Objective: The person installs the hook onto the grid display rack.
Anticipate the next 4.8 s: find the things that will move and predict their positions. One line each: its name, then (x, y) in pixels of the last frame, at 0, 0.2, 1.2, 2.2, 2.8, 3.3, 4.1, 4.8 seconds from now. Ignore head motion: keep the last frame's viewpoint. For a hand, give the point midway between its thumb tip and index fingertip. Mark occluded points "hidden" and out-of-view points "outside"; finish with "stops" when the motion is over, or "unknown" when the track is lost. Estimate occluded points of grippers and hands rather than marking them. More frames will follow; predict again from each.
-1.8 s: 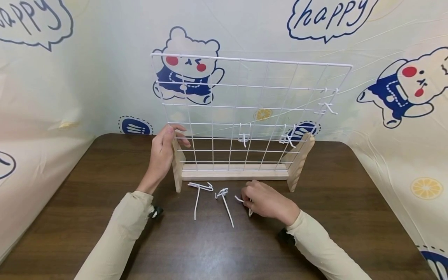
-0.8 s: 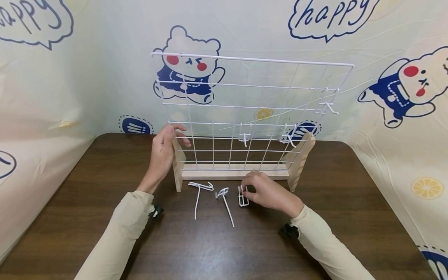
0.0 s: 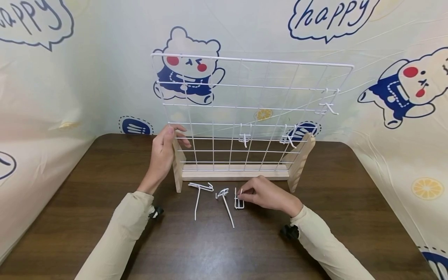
white wire hook: (239, 199) (239, 198) (241, 187) (263, 167) (265, 156) (253, 137) (233, 104) (225, 94)
right hand: (232, 199) (232, 196) (234, 186) (255, 168) (261, 161) (249, 143) (221, 109) (211, 96)

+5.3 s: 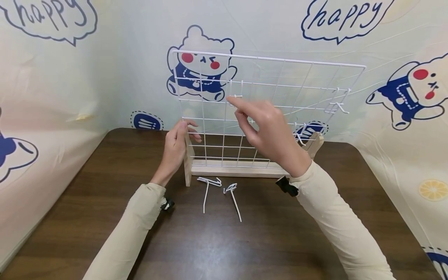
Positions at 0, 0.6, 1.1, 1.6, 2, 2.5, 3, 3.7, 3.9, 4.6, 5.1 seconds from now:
right hand: (224, 108) (229, 149) (231, 169) (226, 190) (228, 200) (232, 202) (230, 198) (232, 200) (231, 202) (230, 198) (235, 197)

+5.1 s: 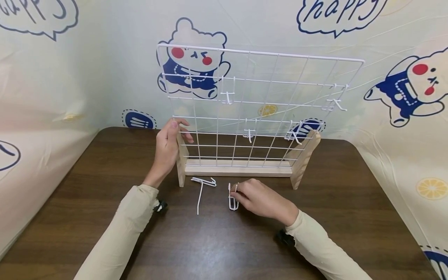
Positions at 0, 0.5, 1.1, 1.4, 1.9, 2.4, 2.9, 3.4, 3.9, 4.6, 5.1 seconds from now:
white wire hook: (233, 197) (235, 185) (234, 171) (223, 161) (208, 146) (207, 144) (210, 141) (208, 146) stops
right hand: (229, 199) (229, 187) (227, 174) (216, 164) (201, 150) (201, 147) (202, 144) (201, 151) (195, 162) (191, 198) (197, 204)

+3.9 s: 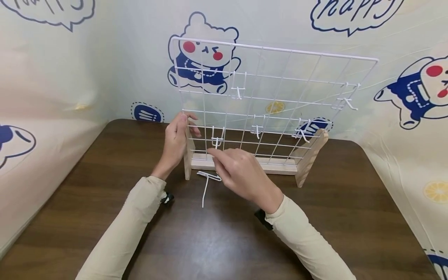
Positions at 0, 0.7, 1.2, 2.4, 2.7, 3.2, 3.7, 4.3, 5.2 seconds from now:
white wire hook: (207, 182) (206, 181) (212, 183) (213, 188) (213, 188) (212, 188) (213, 191) (224, 188) (236, 172)
right hand: (205, 156) (198, 192) (204, 198) (202, 180) (205, 185) (207, 187) (207, 187) (218, 186) (231, 171)

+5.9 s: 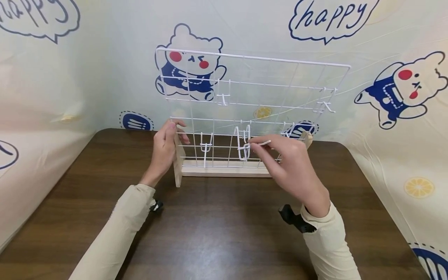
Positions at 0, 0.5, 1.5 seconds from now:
white wire hook: (244, 145) (268, 116) (273, 104)
right hand: (245, 147) (269, 121) (269, 113)

